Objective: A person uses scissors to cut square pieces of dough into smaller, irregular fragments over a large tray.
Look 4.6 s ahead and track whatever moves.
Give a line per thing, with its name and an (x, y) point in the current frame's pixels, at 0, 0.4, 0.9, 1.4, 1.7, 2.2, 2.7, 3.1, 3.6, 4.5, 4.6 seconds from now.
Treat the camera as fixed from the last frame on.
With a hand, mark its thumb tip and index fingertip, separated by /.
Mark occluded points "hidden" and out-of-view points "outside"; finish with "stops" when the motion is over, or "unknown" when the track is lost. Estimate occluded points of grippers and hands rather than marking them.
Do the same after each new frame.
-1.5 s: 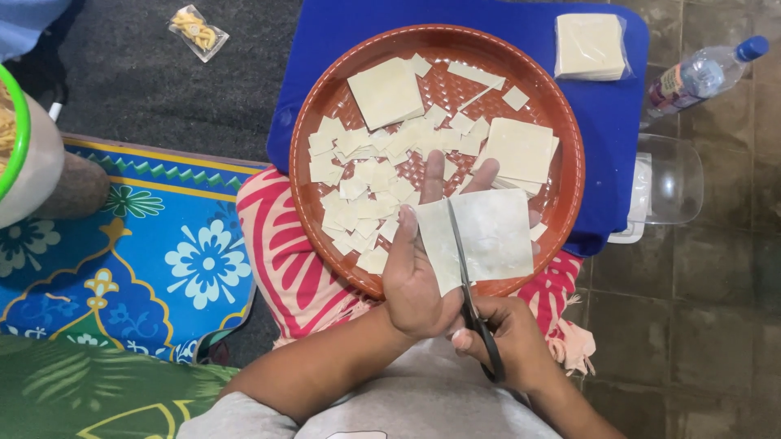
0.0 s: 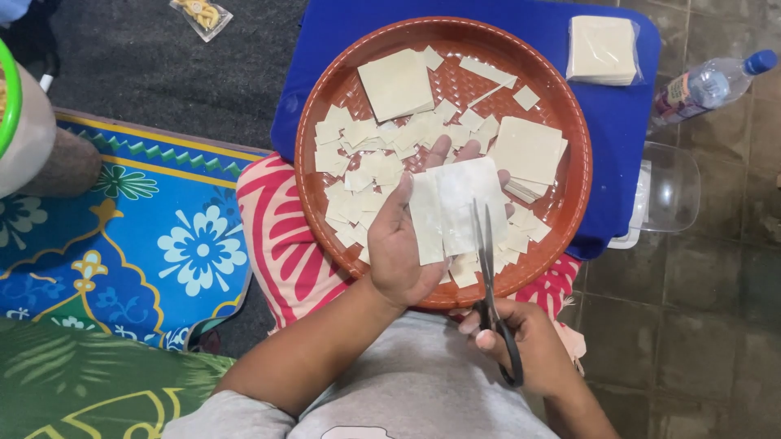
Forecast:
black-handled scissors: (491, 302) (485, 315) (485, 308) (487, 303) (487, 301) (487, 298) (488, 297) (492, 294) (491, 295) (495, 289) (493, 286)
thin pale dough sheet: (456, 209) (435, 178) (450, 183) (459, 196) (462, 199) (463, 199) (470, 204) (480, 214) (482, 220) (489, 229) (487, 228)
left hand: (408, 175)/(448, 135) (384, 153)/(417, 99) (404, 158)/(434, 103) (418, 168)/(448, 118) (425, 173)/(452, 123) (427, 174)/(453, 123) (434, 181)/(464, 128) (445, 194)/(481, 143) (446, 201)/(480, 151) (456, 218)/(497, 169) (451, 217)/(492, 190)
right hand: (474, 338)/(469, 334) (464, 358)/(471, 349) (467, 347)/(471, 340) (467, 339)/(470, 334) (468, 333)/(471, 333) (469, 332)/(470, 330) (466, 332)/(470, 330) (472, 335)/(469, 321) (468, 336)/(468, 326) (472, 333)/(468, 318) (471, 326)/(467, 315)

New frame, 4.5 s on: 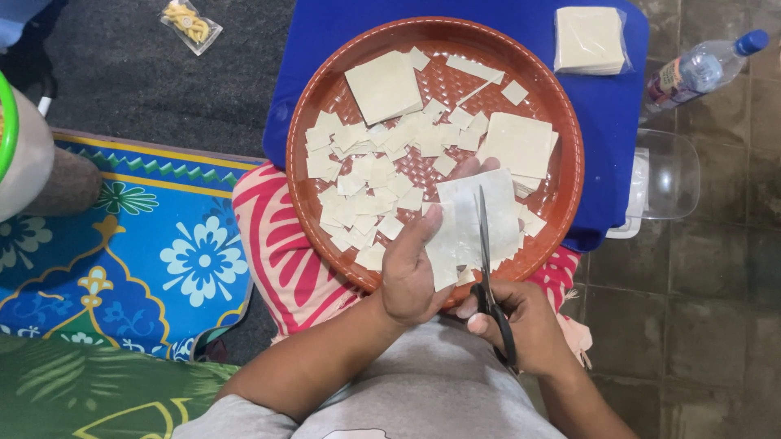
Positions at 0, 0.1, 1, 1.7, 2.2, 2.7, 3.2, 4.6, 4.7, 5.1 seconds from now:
black-handled scissors: (487, 283) (485, 280) (482, 274) (563, 249) (523, 213) (549, 208) (573, 222) (502, 299) (500, 297) (492, 294)
thin pale dough sheet: (473, 223) (472, 223) (472, 227) (437, 227) (453, 243) (465, 237) (476, 239) (458, 223) stops
left hand: (438, 214)/(479, 163) (435, 214)/(475, 184) (441, 219)/(474, 217) (391, 193)/(453, 181) (414, 194)/(474, 190) (440, 209)/(470, 210) (469, 244)/(474, 239) (458, 233)/(467, 206) stops
right hand: (465, 328)/(462, 313) (464, 321)/(462, 310) (463, 306)/(459, 309) (530, 290)/(527, 276) (488, 246)/(491, 249) (495, 229)/(508, 240) (504, 237)/(516, 250) (490, 337)/(491, 336) (487, 336)/(489, 333) (472, 334)/(475, 326)

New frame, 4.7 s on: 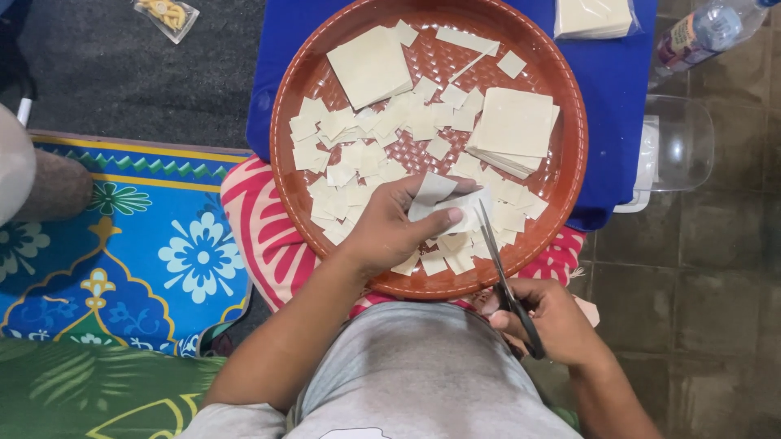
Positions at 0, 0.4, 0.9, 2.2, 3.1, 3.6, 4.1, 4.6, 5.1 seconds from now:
black-handled scissors: (503, 280) (494, 278) (500, 273) (497, 244) (529, 304) (524, 292) (528, 292) (528, 294) (547, 295)
thin pale dough sheet: (454, 207) (454, 205) (454, 205) (474, 181) (462, 213) (481, 226) (485, 226) (486, 229) (475, 202)
left hand: (455, 220)/(466, 189) (456, 217)/(465, 187) (453, 219)/(467, 178) (449, 209)/(465, 134) (452, 194)/(483, 187) (475, 209)/(505, 205) (459, 186)/(502, 200) (480, 212)/(504, 204) (461, 194)/(485, 188)
right hand: (489, 322)/(492, 318) (474, 320)/(478, 311) (478, 306)/(480, 306) (478, 275)/(471, 289) (525, 339)/(547, 338) (528, 334)/(548, 338) (533, 334)/(556, 338) (534, 339)/(560, 339) (549, 335)/(570, 339)

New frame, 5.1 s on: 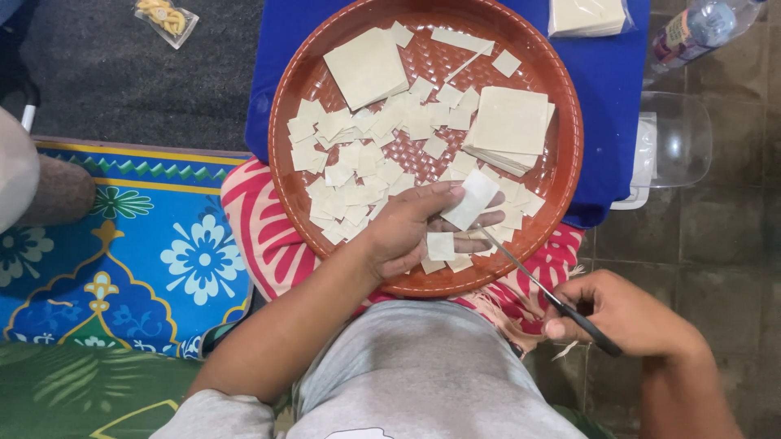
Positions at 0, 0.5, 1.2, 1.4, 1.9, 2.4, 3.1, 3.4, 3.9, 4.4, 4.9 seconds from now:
black-handled scissors: (545, 293) (544, 283) (538, 283) (534, 282) (530, 278) (529, 278) (527, 275) (523, 275) (520, 278) (528, 272) (539, 262)
thin pale dough sheet: (470, 200) (469, 201) (471, 207) (475, 214) (475, 216) (476, 212) (475, 214) (472, 214) (471, 218) (457, 205) (420, 155)
left hand: (455, 192)/(480, 186) (455, 195)/(480, 193) (459, 203)/(480, 198) (463, 207)/(486, 205) (458, 210)/(485, 198) (456, 200)/(488, 193) (456, 196)/(489, 196) (451, 195)/(483, 200) (457, 194)/(487, 208) (446, 183)/(475, 191) (410, 188)/(420, 165)
right hand: (548, 333)/(569, 337) (544, 317)/(566, 329) (539, 318)/(549, 327) (534, 319)/(547, 329) (531, 316)/(544, 325) (530, 317)/(548, 327) (527, 310)/(549, 328) (521, 308)/(553, 328) (520, 312)/(543, 328) (524, 306)/(542, 322) (526, 286)/(536, 306)

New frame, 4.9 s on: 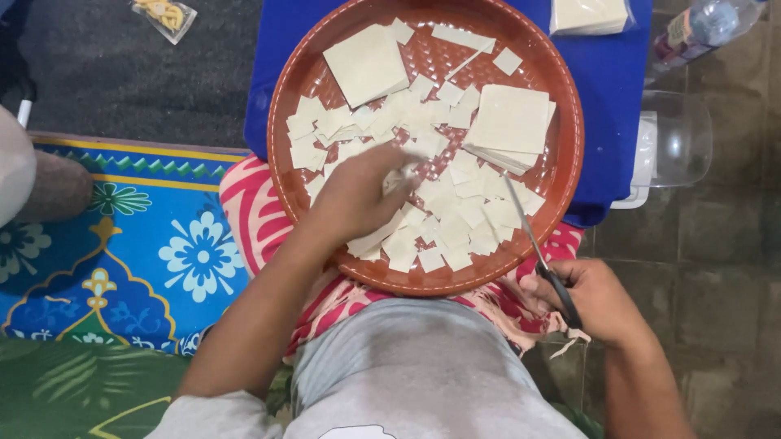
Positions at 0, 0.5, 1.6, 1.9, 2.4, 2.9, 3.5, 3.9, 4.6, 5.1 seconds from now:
black-handled scissors: (541, 259) (545, 242) (529, 291) (529, 290) (530, 290) (528, 284) (517, 289) (512, 285) stops
pale dough strip: hidden (395, 221) (454, 206) (460, 216) (466, 227) (474, 230) (451, 207) (457, 215) (459, 214) (465, 217)
left hand: (410, 184)/(420, 161) (380, 248)/(373, 232) (441, 204)/(465, 181) (447, 215)/(473, 197) (451, 223)/(477, 207) (463, 227)/(489, 208) (450, 190)/(476, 169) (461, 197)/(485, 172) (458, 184)/(487, 166) (463, 191)/(492, 166)
right hand: (527, 284)/(537, 303) (529, 273)/(534, 287) (526, 333)/(550, 331) (527, 333)/(552, 331) (526, 335)/(551, 332) (522, 328)/(543, 329) (514, 328)/(540, 329) (502, 329)/(543, 325) stops

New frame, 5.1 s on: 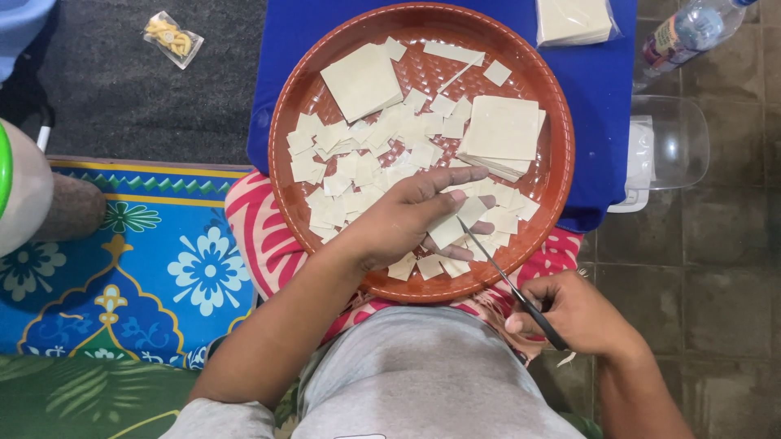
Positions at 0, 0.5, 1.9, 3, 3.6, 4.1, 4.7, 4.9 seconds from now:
black-handled scissors: (510, 285) (510, 286) (518, 265) (505, 272) (496, 291) (500, 284) (498, 277) (498, 266)
pale dough strip: (458, 222) (457, 222) (420, 158) hidden hidden hidden hidden hidden
pale dough strip: hidden hidden hidden (412, 254) (450, 209) (462, 220) (457, 215) (441, 220)
left hand: (454, 196)/(483, 173) (452, 196)/(478, 165) (414, 163)/(417, 139) (395, 263)/(398, 246) (443, 206)/(447, 196) (462, 219)/(479, 202) (455, 211)/(476, 195) (437, 211)/(461, 171)
right hand: (503, 330)/(546, 327) (503, 331)/(542, 328) (503, 296)/(515, 304) (489, 297)/(498, 306) (486, 328)/(490, 322) (489, 322)/(495, 320) (485, 311)/(501, 318) (487, 297)/(488, 301)

